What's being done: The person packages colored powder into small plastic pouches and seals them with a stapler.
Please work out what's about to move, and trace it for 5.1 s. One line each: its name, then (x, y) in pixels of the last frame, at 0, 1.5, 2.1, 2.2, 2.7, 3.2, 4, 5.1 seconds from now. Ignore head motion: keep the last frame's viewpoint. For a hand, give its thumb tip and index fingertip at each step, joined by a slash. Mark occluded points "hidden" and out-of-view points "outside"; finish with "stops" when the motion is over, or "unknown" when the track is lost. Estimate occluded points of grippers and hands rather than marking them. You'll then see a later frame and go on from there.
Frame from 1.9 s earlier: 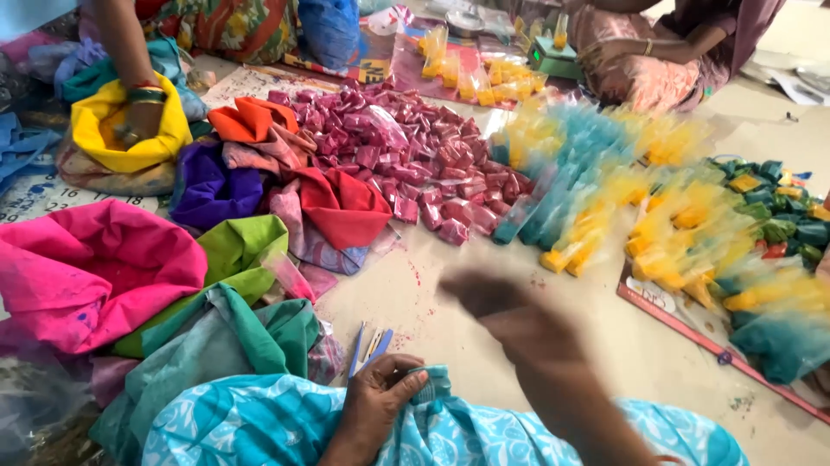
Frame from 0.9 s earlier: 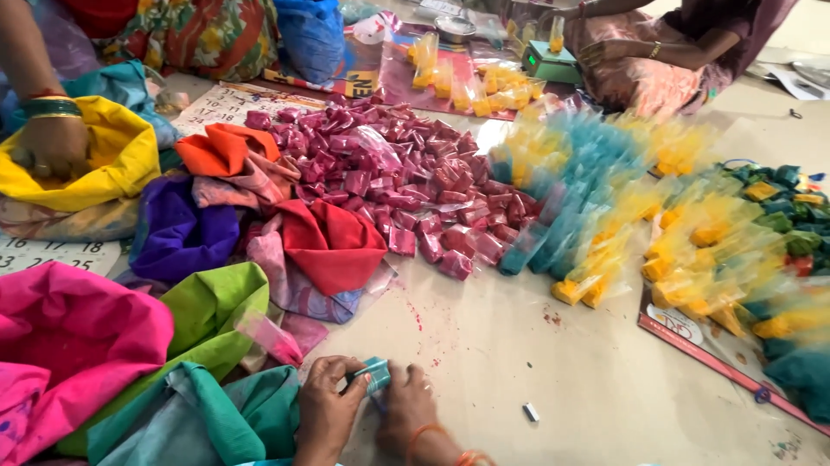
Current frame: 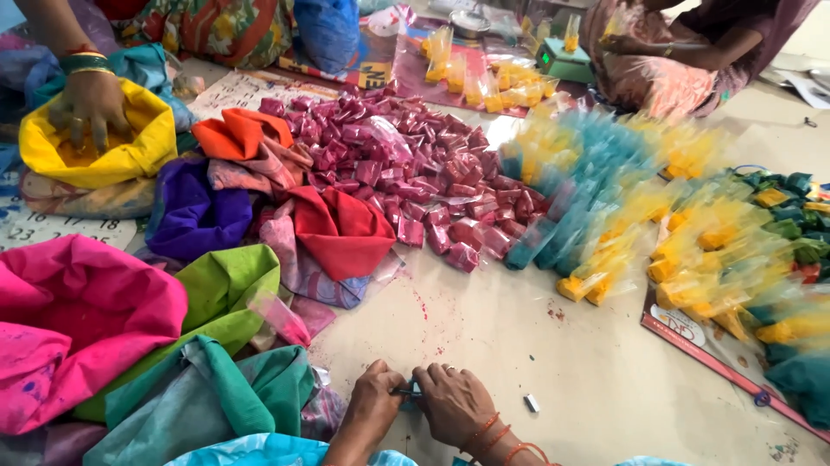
folded teal powder pouch: (407, 392) (330, 346) stops
blue stapler: (415, 391) (595, 428) stops
teal powder pouch: hidden (514, 372) (497, 437) (498, 438) (524, 456) outside (530, 458) (493, 420)
left hand: (403, 393)/(406, 386) outside/(453, 419) (479, 407)/(493, 389) (481, 406)/(492, 388) (507, 420)/(522, 417) (543, 461)/(543, 443) (505, 428)/(512, 431) (480, 404)/(487, 392)
right hand: (422, 405)/(420, 381) (540, 366)/(542, 356) (537, 432)/(538, 401) (541, 431)/(534, 389) (548, 433)/(554, 427) (529, 409)/(533, 408) (555, 430)/(550, 423) (514, 422)/(528, 396)

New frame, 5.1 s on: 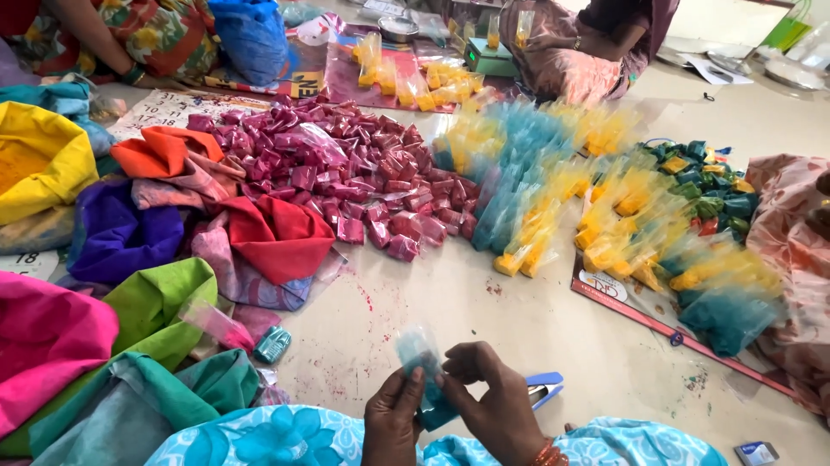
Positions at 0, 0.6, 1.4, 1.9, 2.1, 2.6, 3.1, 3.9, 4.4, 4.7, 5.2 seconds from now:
teal powder pouch: (428, 386) (416, 381) (412, 369) (405, 353) (407, 353) (412, 365) (413, 374) (414, 375) (414, 397) (418, 390) (417, 383)
left hand: (418, 374)/(426, 363) (421, 370)/(417, 369) (408, 371)/(402, 353) (406, 355)/(403, 345) (407, 352)/(406, 342) (406, 366)/(395, 358) (400, 371)/(398, 362) (410, 376)/(405, 367) (403, 388)/(410, 381) (410, 390)/(407, 378) (412, 386)/(406, 384)
right hand: (443, 382)/(455, 358) (429, 382)/(431, 352) (428, 368)/(425, 355) (413, 371)/(424, 360) (415, 367)/(422, 362) (422, 364)/(429, 359) (430, 373)/(429, 366) (426, 378)/(430, 368) (433, 392)/(426, 380) (427, 392)/(429, 385) (421, 387)/(422, 379)

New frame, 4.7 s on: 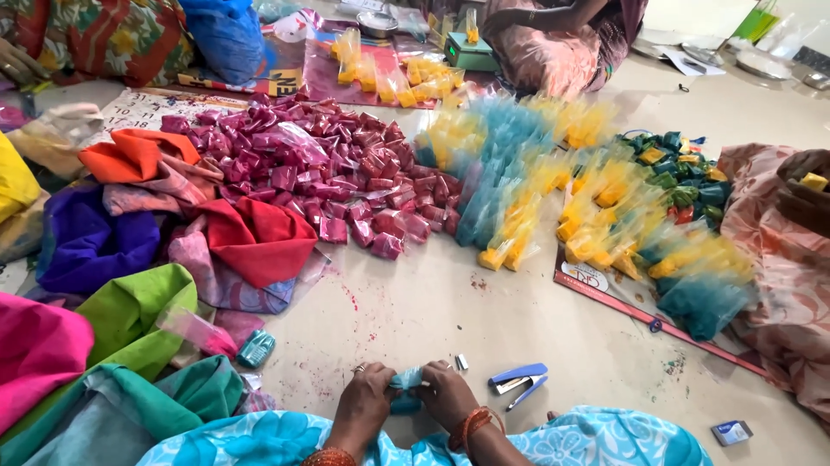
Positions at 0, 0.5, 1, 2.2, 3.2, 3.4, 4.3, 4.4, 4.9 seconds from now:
blue stapler: (519, 382) (519, 382) (519, 382) (519, 382) (519, 382) (519, 382) (423, 384) (422, 382) (478, 350)
teal powder pouch: (406, 390) (404, 382) (412, 394) (399, 395) (403, 391) (402, 397) (412, 398) (414, 398) (376, 370)
left hand: (398, 390)/(394, 378) (400, 385)/(394, 383) (385, 367)/(399, 367) (384, 385)/(385, 367) (396, 383)/(395, 373) (395, 389)/(396, 384) (405, 392)/(404, 389) (407, 392)/(406, 389) (365, 375)/(365, 370)
right hand: (415, 390)/(417, 384) (409, 386)/(409, 379) (420, 373)/(411, 363) (416, 378)/(411, 366) (414, 383)/(411, 376) (416, 392)/(416, 384) (416, 403)/(414, 369) (418, 401)/(414, 372) (483, 381)/(485, 354)

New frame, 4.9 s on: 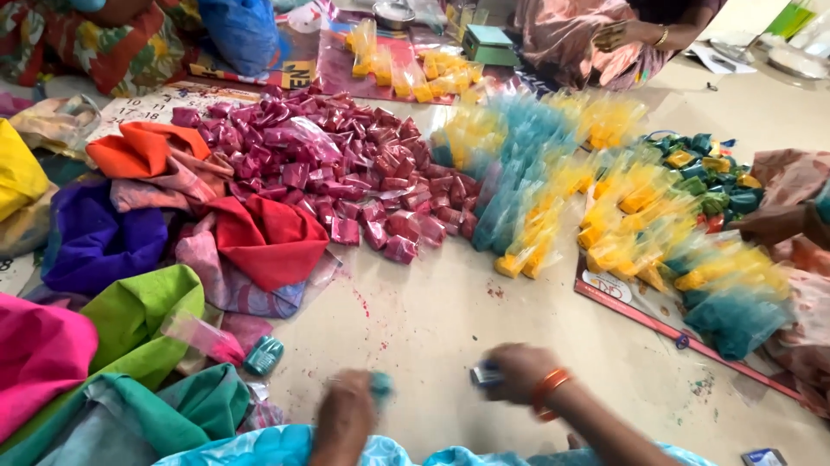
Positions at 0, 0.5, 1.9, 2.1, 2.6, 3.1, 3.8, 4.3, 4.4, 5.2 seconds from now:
blue stapler: (488, 375) hidden outside stops
teal powder pouch: (379, 386) (264, 399) stops
bunch of teal and yellow powder pouches: (511, 237) (527, 241) (429, 394) stops
yellow powder pouch: hidden hidden (473, 377) (412, 458) outside (409, 464) outside outside outside outside
left hand: (366, 395)/(367, 389) (377, 400)/(347, 352) (391, 461)/(396, 444) (351, 453)/(400, 436) (327, 451)/(349, 440) (326, 449)/(344, 453) (341, 453)/(392, 435) outside/(403, 449) outside/(407, 454) outside
right hand: (492, 407)/(494, 377) (516, 264)/(537, 205) (485, 368)/(483, 366) (464, 440)/(443, 419) outside (428, 461)/(425, 459) outside outside/(426, 461) outside/(435, 460) outside

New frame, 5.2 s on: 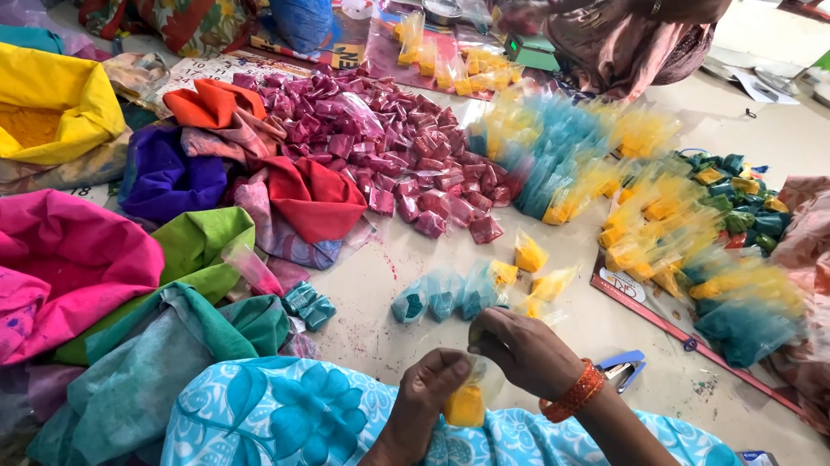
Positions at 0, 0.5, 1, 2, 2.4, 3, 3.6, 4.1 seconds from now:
yellow powder pouch: (464, 399) (454, 374) (443, 376) (444, 362) (452, 380) (437, 377) (449, 365) (462, 366)
left hand: (463, 365)/(472, 364) (424, 346)/(443, 340) (406, 337)/(427, 326) (425, 334)/(442, 332) (453, 356)/(460, 351) (437, 351)/(444, 349) (445, 354)/(428, 330) (455, 367)/(445, 365)
right hand: (475, 347)/(482, 339) (500, 357)/(495, 358) (475, 378)/(477, 362) (463, 377)/(472, 367) (476, 357)/(474, 352) (481, 331)/(480, 314) (467, 340)/(468, 333) (486, 334)/(481, 327)

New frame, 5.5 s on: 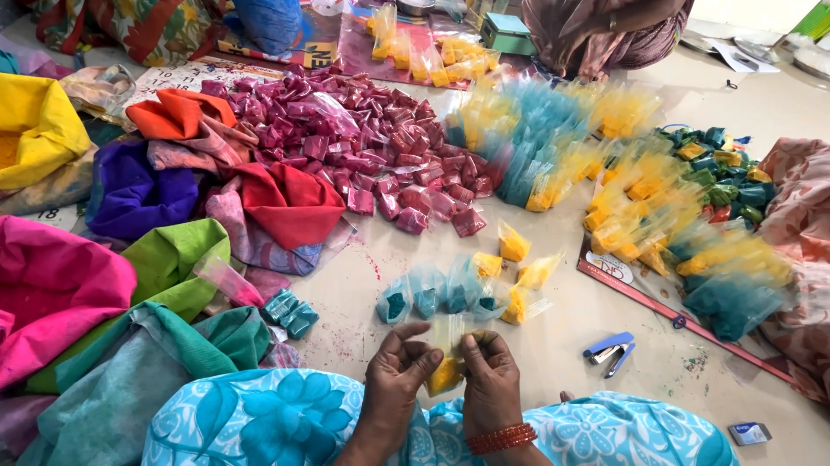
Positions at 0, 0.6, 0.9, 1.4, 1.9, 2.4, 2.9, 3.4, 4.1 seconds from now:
yellow powder pouch: (445, 368) (427, 343) (425, 357) (416, 362) (418, 360) (420, 347) (419, 352) (418, 363) (424, 357)
left hand: (437, 353)/(430, 332) (419, 337)/(416, 331) (409, 348)/(409, 344) (405, 354)/(410, 347) (407, 353)/(412, 344) (422, 365)/(412, 342) (426, 368)/(415, 338) (410, 350)/(410, 345) (412, 350)/(411, 345)
right hand: (472, 340)/(469, 336) (437, 341)/(440, 329) (433, 353)/(435, 341) (431, 363)/(433, 353) (436, 363)/(435, 346) (434, 352)/(437, 341) (436, 353)/(435, 343) (429, 364)/(434, 348) (436, 357)/(437, 343)

